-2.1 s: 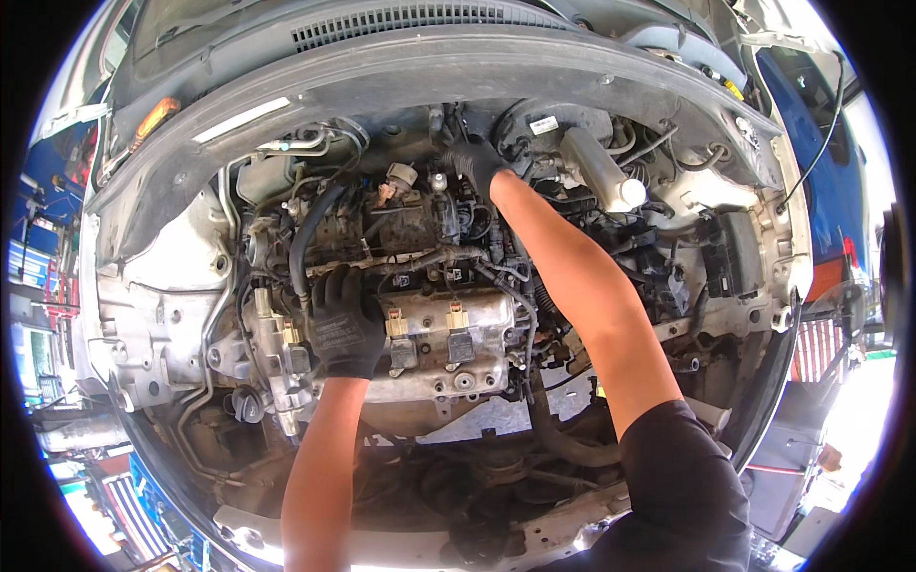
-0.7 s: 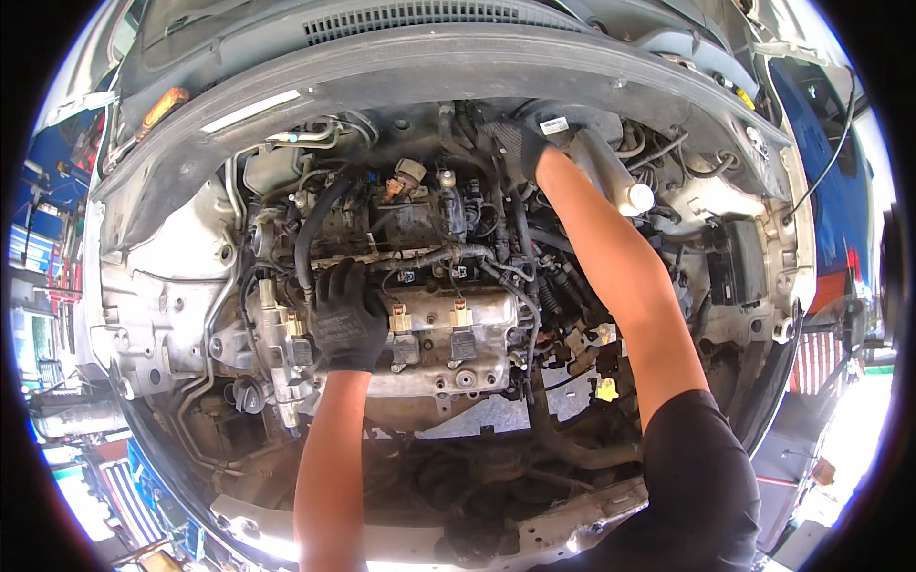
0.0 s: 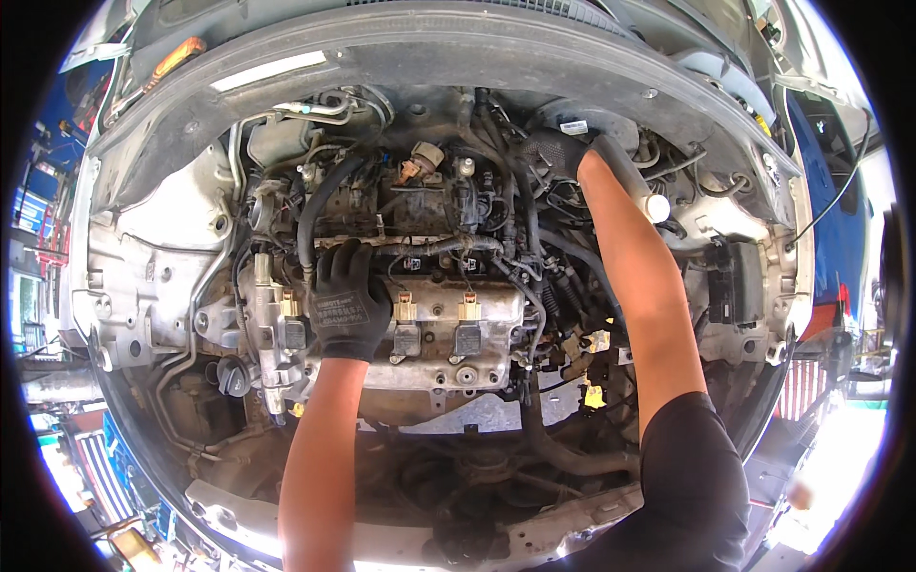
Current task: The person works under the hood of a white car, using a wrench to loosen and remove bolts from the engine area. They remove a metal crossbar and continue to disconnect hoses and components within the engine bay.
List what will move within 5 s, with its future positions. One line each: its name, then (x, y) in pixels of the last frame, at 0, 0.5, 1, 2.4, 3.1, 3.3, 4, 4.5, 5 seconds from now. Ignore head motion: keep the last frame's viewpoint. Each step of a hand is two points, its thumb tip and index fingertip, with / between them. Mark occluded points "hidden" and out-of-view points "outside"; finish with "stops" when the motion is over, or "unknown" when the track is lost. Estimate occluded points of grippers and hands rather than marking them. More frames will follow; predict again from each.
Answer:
silver slip-joint pliers: (518, 137) (512, 136) (515, 135) (500, 127) (503, 126) (504, 128) (499, 123) stops
right hand: (527, 160)/(526, 164) (512, 148)/(513, 158) (522, 147)/(519, 155) (510, 145)/(504, 149) (507, 166)/(517, 157) (503, 166)/(512, 147) (485, 160)/(516, 129) (477, 158)/(513, 135) (473, 156)/(494, 154)

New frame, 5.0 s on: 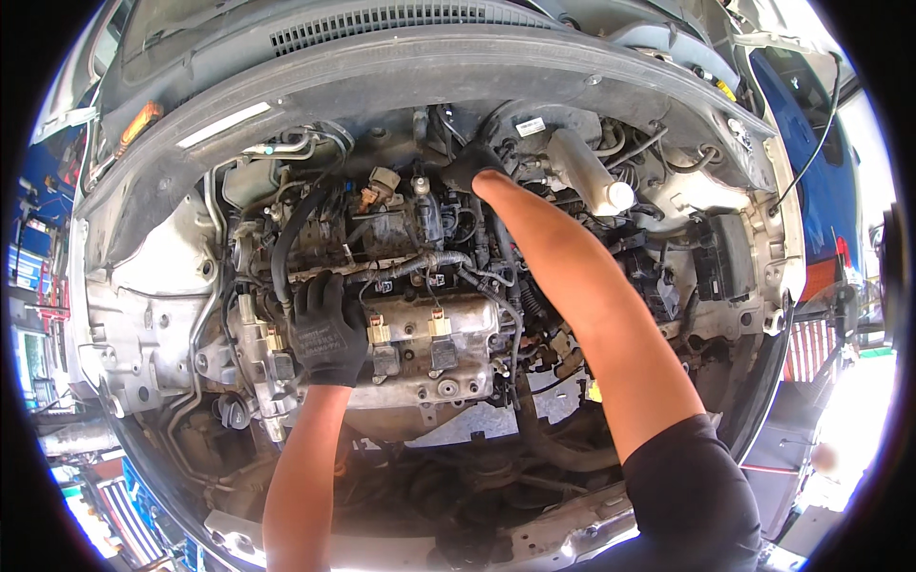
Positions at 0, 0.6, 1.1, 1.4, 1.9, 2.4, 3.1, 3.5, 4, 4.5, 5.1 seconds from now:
silver slip-joint pliers: (454, 133) (458, 127) (455, 130) (456, 130) (454, 131) (462, 125) (474, 144) (461, 133) (452, 129) (455, 126) (450, 131)
right hand: (435, 170)/(458, 165) (459, 170)/(479, 159) (448, 174)/(467, 154) (440, 168)/(469, 164) (443, 169)/(466, 159) (440, 168)/(477, 122) (476, 161)/(471, 153) (452, 169)/(464, 151) (427, 160)/(428, 143) (439, 137)/(468, 116) (420, 153)/(451, 139)

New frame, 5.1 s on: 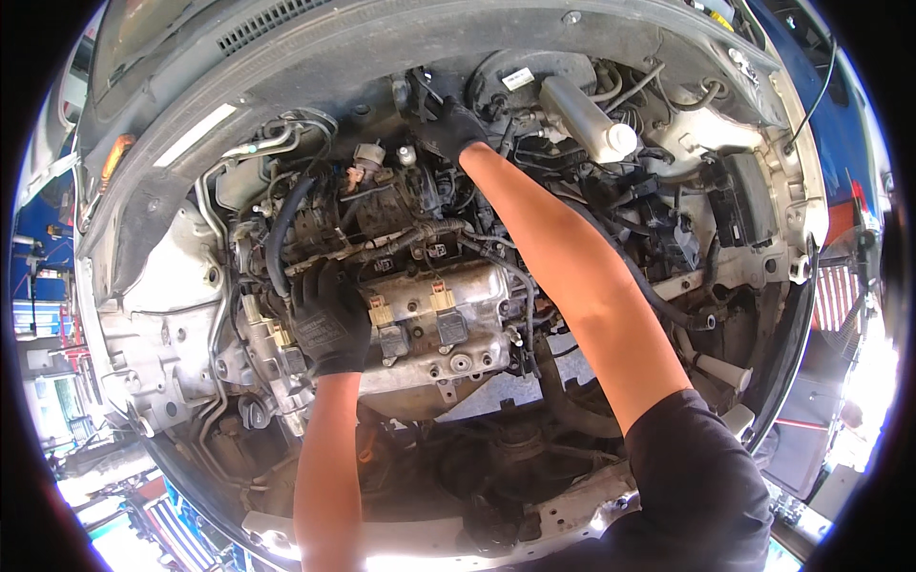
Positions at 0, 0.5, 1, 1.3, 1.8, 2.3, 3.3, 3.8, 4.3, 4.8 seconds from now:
silver slip-joint pliers: (434, 96) (441, 94) (496, 134) (373, 196) (328, 299) (333, 302) (347, 289) (336, 303) (320, 291) (324, 300)
left hand: (343, 289)/(335, 265) (340, 289)/(332, 262) (340, 288)/(331, 264) (354, 301)/(344, 274) (332, 296)/(325, 269) (334, 302)/(325, 282) (343, 292)/(339, 283) (335, 301)/(330, 292) (333, 291)/(332, 288) (326, 302)/(317, 294)
right hand: (405, 123)/(437, 103) (430, 134)/(431, 107) (494, 168)/(511, 129) (411, 247)/(406, 178) (447, 196)/(454, 171) (485, 165)/(505, 163) (478, 166)/(490, 140) (471, 131)/(473, 138) (465, 137)/(481, 125) (462, 138)/(478, 132)

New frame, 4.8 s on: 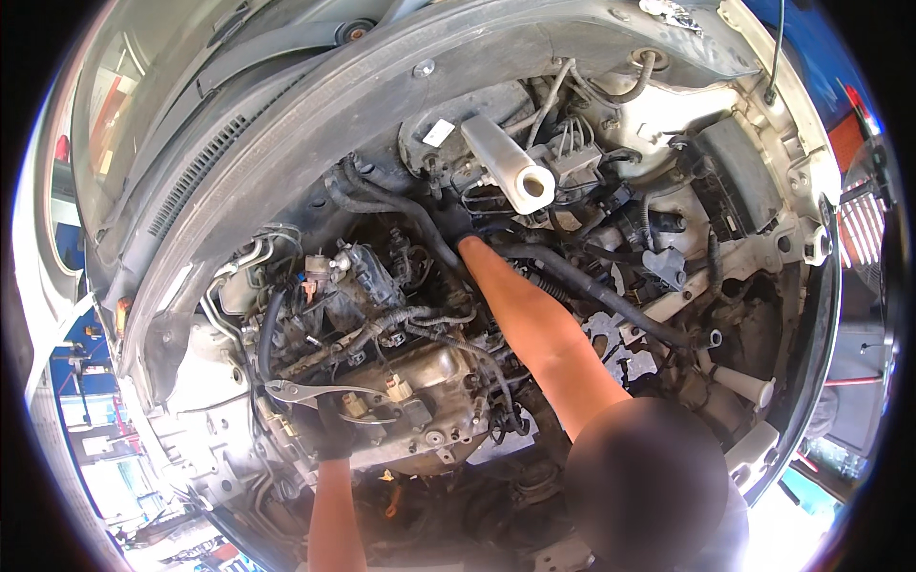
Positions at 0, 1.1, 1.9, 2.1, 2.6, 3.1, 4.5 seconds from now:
left hand: (320, 397)/(314, 389) (323, 400)/(323, 397) (329, 394)/(337, 395) (327, 398)/(333, 395) (328, 401)/(330, 397) (330, 397)/(333, 395) (331, 391)/(317, 375)
right hand: (418, 203)/(435, 188) (414, 200)/(433, 192) (420, 200)/(434, 185) (416, 206)/(428, 199) (412, 206)/(423, 206) (417, 192)/(432, 201) (349, 410)/(313, 385)

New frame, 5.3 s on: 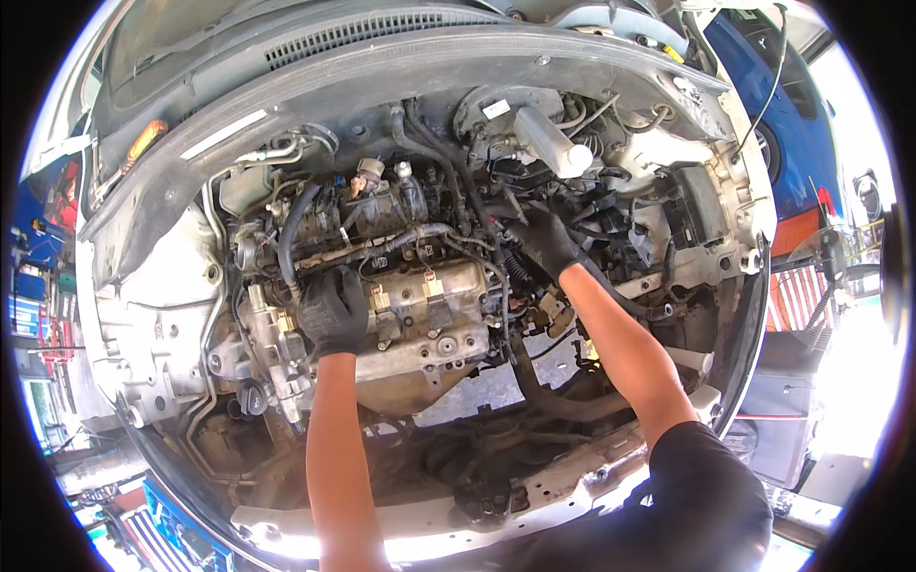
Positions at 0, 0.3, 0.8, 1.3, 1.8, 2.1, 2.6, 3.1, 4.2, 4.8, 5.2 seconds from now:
silver slip-joint pliers: (512, 204) (489, 191) (484, 187) (488, 187) (488, 188) (498, 190) (490, 192) (497, 176) stops
right hand: (513, 221)/(515, 218) (483, 210)/(493, 208) (472, 200)/(489, 198) (478, 201)/(492, 199) (485, 206)/(496, 190) (499, 207)/(513, 186) (494, 214)/(507, 190) (493, 206)/(508, 178) (496, 206)/(506, 187) (485, 203)/(520, 177) (480, 193)/(515, 171)

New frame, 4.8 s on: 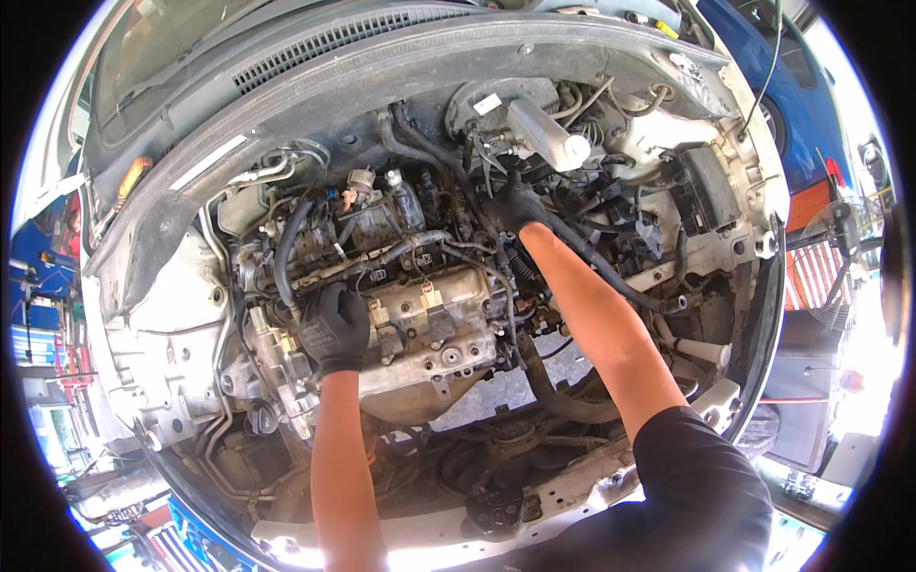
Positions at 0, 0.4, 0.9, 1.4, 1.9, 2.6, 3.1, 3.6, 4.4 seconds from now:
silver slip-joint pliers: (491, 169) (489, 169) (508, 228) (382, 382) (321, 311) (309, 320) (322, 315) (334, 308) (337, 309)
left hand: (349, 295)/(343, 288) (347, 295)/(341, 287) (341, 288)/(337, 283) (382, 374)/(398, 332) (336, 298)/(307, 277) (318, 308)/(297, 288) (329, 304)/(311, 285) (338, 309)/(322, 287) (341, 306)/(324, 284)
right hand: (482, 202)/(517, 172) (476, 193)/(511, 167) (520, 255)/(529, 230) (414, 424)/(420, 357) (506, 340)/(503, 336) (508, 364)/(499, 355) (502, 360)/(497, 354) (511, 372)/(499, 352) (506, 369)/(502, 353)

